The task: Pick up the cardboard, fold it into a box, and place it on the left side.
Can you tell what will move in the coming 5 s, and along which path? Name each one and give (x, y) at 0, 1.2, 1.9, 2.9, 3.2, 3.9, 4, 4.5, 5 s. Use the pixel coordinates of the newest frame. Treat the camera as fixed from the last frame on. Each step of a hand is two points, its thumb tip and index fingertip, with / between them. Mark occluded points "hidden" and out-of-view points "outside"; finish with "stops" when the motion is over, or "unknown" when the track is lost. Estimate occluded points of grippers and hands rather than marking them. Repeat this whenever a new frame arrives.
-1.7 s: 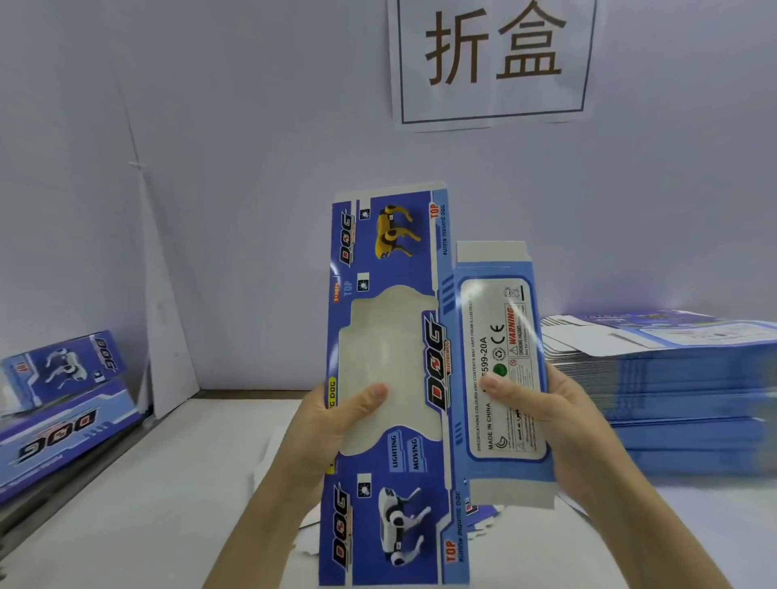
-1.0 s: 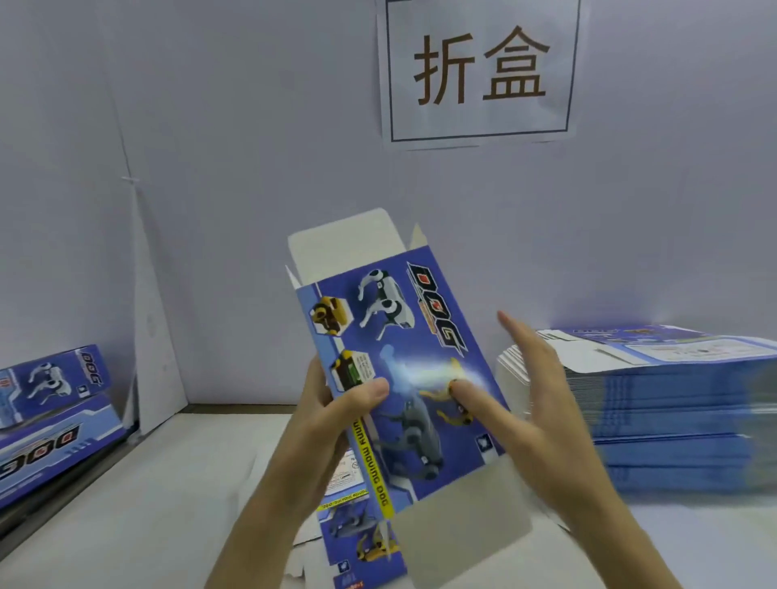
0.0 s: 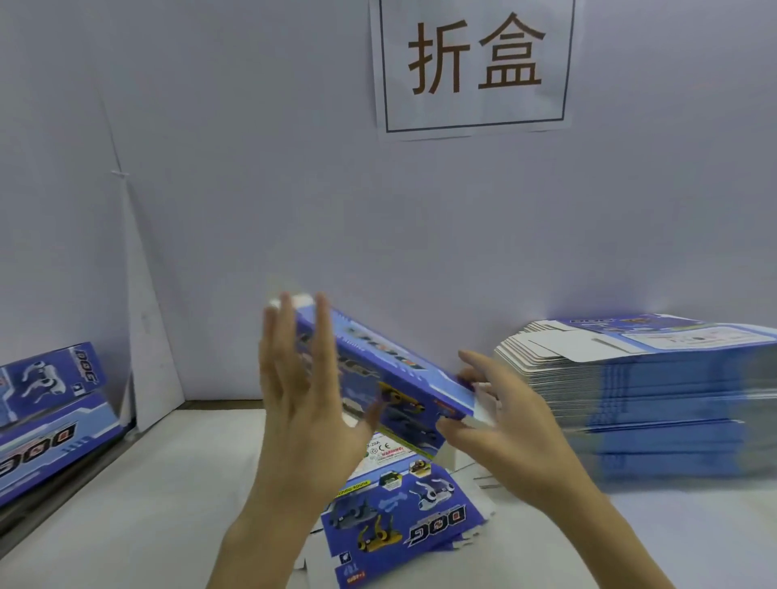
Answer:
blue robot dog toy carton: (382, 379) (394, 380) (413, 439) (426, 459) (423, 470) (419, 353) (416, 353) (437, 393) (411, 367)
left hand: (394, 400)/(327, 292) (377, 382)/(331, 319) (383, 469)/(384, 391) (364, 389)/(374, 350) (362, 398)/(347, 414) (474, 457)/(369, 312) (456, 444)/(348, 307) (444, 463)/(372, 306) (419, 461)/(341, 296)
right hand: (437, 418)/(450, 346) (423, 396)/(421, 384) (457, 422)/(481, 312) (476, 413)/(457, 356) (470, 426)/(467, 375) (411, 420)/(470, 371) (463, 378)/(512, 341) (459, 382)/(456, 396) (547, 328)/(548, 310)

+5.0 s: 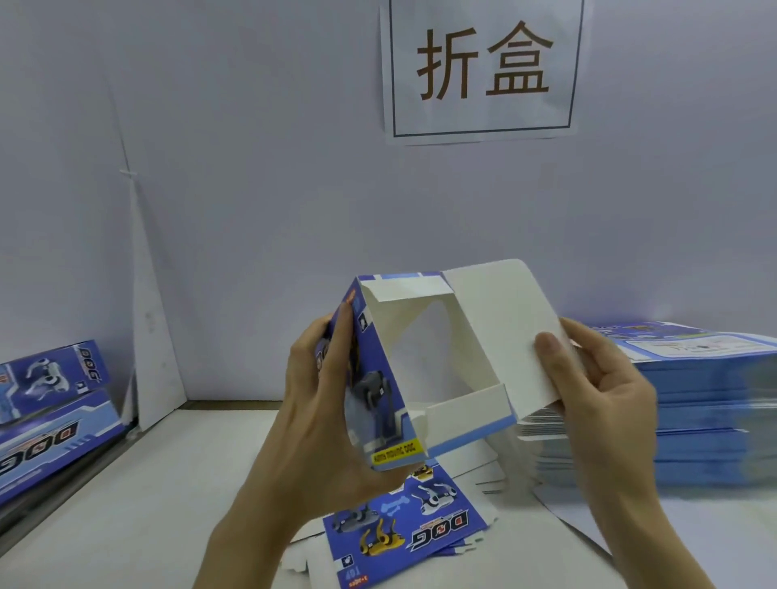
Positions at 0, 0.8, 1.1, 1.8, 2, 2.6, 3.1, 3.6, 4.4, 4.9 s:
blue robot dog toy carton: (419, 370) (411, 384) (404, 381) (398, 386) (384, 389) (373, 390) (381, 391) (393, 390) (377, 345) (421, 466)
left hand: (425, 465)/(351, 299) (427, 474)/(385, 326) (418, 468)/(368, 319) (423, 469)/(382, 324) (427, 467)/(381, 325) (433, 465)/(390, 327) (437, 462)/(396, 323) (443, 462)/(394, 318) (378, 366)/(375, 353) (409, 436)/(395, 434)
right hand: (555, 334)/(555, 316) (566, 330)/(515, 323) (541, 343)/(510, 326) (522, 340)/(502, 327) (478, 363)/(459, 316) (441, 389)/(450, 311) (416, 414)/(439, 316) (421, 425)/(439, 315) (448, 416)/(491, 311) (478, 370)/(463, 392)

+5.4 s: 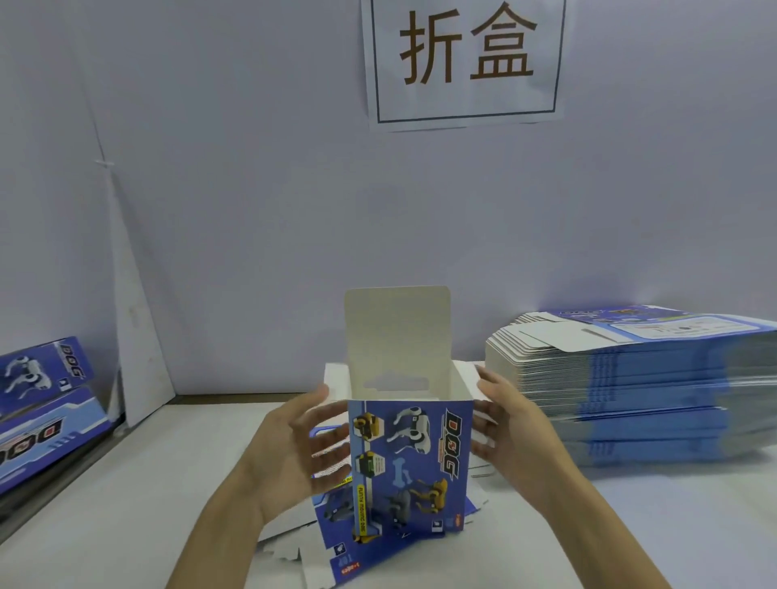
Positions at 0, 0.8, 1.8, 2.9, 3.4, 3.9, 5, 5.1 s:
blue robot dog toy carton: (407, 449) (399, 443) (415, 433) (379, 423) (376, 418) (416, 363) outside outside
left hand: (336, 395)/(359, 416) (420, 424)/(379, 348) (492, 521)/(428, 330) (437, 485)/(402, 333) (434, 404)/(292, 315) (378, 380)/(401, 401) (316, 383)/(296, 343) (393, 485)/(376, 425)
right hand: (475, 384)/(460, 373) (458, 377)/(454, 384) (445, 408)/(456, 437) (518, 339)/(490, 330) (436, 443)/(448, 332) (450, 388)/(448, 348) (421, 409)/(401, 385) (408, 424)/(394, 410)

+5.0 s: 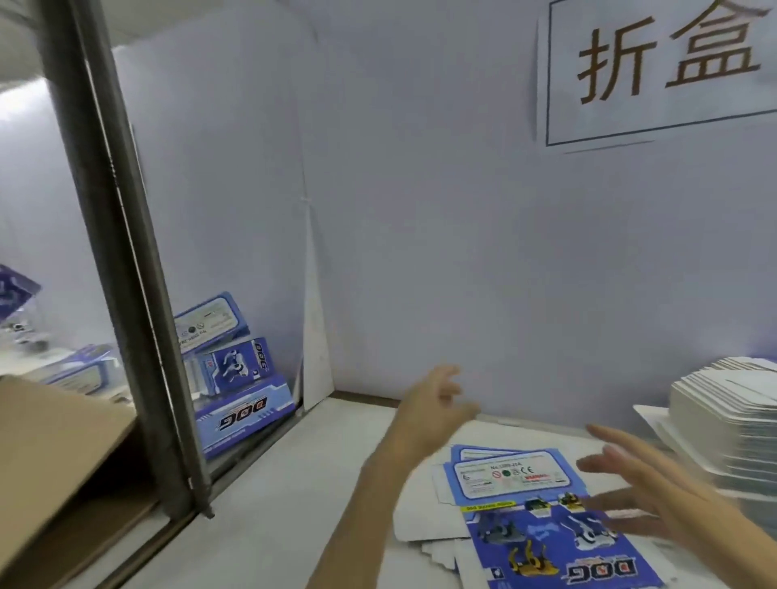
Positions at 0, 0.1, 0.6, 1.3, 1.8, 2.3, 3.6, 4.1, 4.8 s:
blue robot dog toy carton: (534, 516) (534, 516) (527, 505) (651, 399) (654, 417) (629, 401) (613, 403) (618, 403) (605, 403)
left hand: (479, 403)/(457, 361) (558, 527)/(532, 457) (572, 571)/(559, 547) (591, 485)/(526, 349) (587, 484)/(519, 361) (566, 409)/(509, 358) (604, 485)/(511, 357) (589, 484)/(495, 362) (549, 464)/(546, 430)
right hand: (611, 453)/(579, 422) (590, 466)/(568, 447) (586, 488)/(575, 460) (722, 406)/(701, 383) (699, 401)/(753, 348) (689, 412)/(705, 374) (699, 401)/(702, 382) (698, 401)/(701, 364) (672, 417)/(681, 366)

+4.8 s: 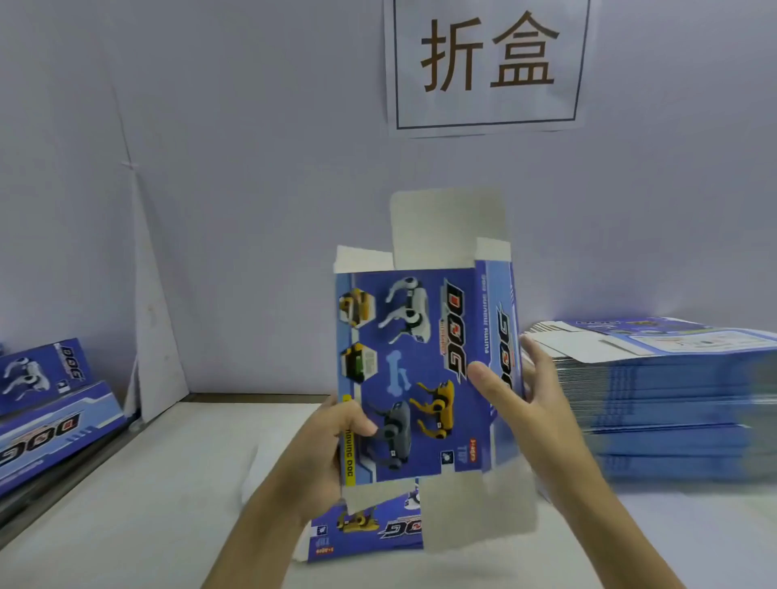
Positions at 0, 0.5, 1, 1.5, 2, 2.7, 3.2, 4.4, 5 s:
blue robot dog toy carton: (427, 370) (420, 378) (425, 380) (414, 386) (390, 400) (447, 381) (454, 447) (443, 447) (437, 465)
left hand: (383, 436)/(387, 404) (367, 381)/(381, 398) (375, 388)/(379, 397) (410, 397)/(355, 335) (361, 446)/(356, 342) (422, 420)/(400, 366) (421, 437)/(380, 339) (400, 409)/(370, 311) (364, 409)/(364, 409)
right hand: (477, 376)/(493, 331) (476, 373)/(472, 368) (483, 369)/(477, 357) (431, 417)/(448, 368) (411, 454)/(428, 350) (479, 375)/(465, 345) (497, 395)/(512, 295) (497, 398)/(489, 363) (493, 398)/(477, 382)

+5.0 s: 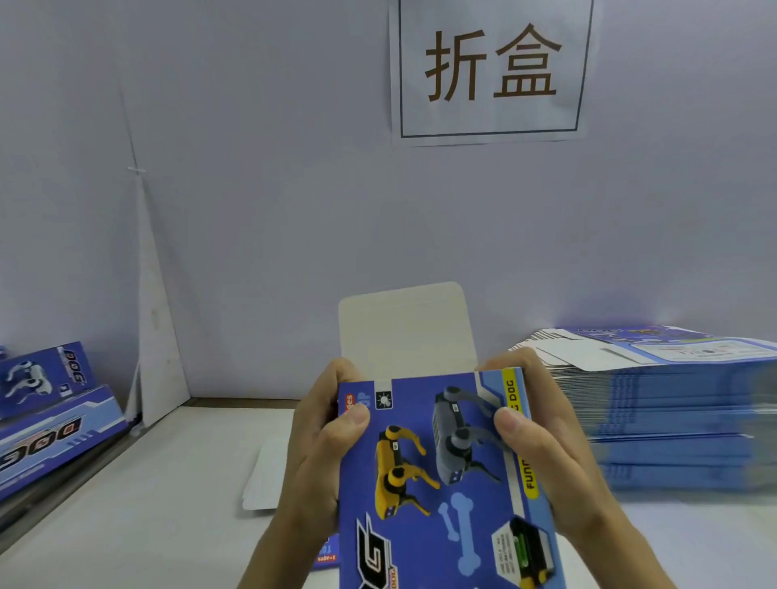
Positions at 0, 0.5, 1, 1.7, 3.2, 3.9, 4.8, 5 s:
blue robot dog toy carton: (443, 474) (437, 475) (428, 358) (457, 398) (430, 369) (428, 385) (390, 407) (394, 417)
left hand: (371, 417)/(370, 416) (365, 419)/(355, 424) (484, 478)/(350, 318) (453, 466)/(378, 324) (466, 434)/(463, 405) (440, 476)/(361, 314) (450, 491)/(414, 328) (470, 505)/(437, 341)
right hand: (498, 407)/(482, 390) (490, 413)/(481, 401) (454, 399)/(466, 368) (479, 416)/(458, 413) (555, 337)/(547, 322) (553, 339)/(551, 317) (522, 353)/(492, 336) (506, 384)/(476, 364)

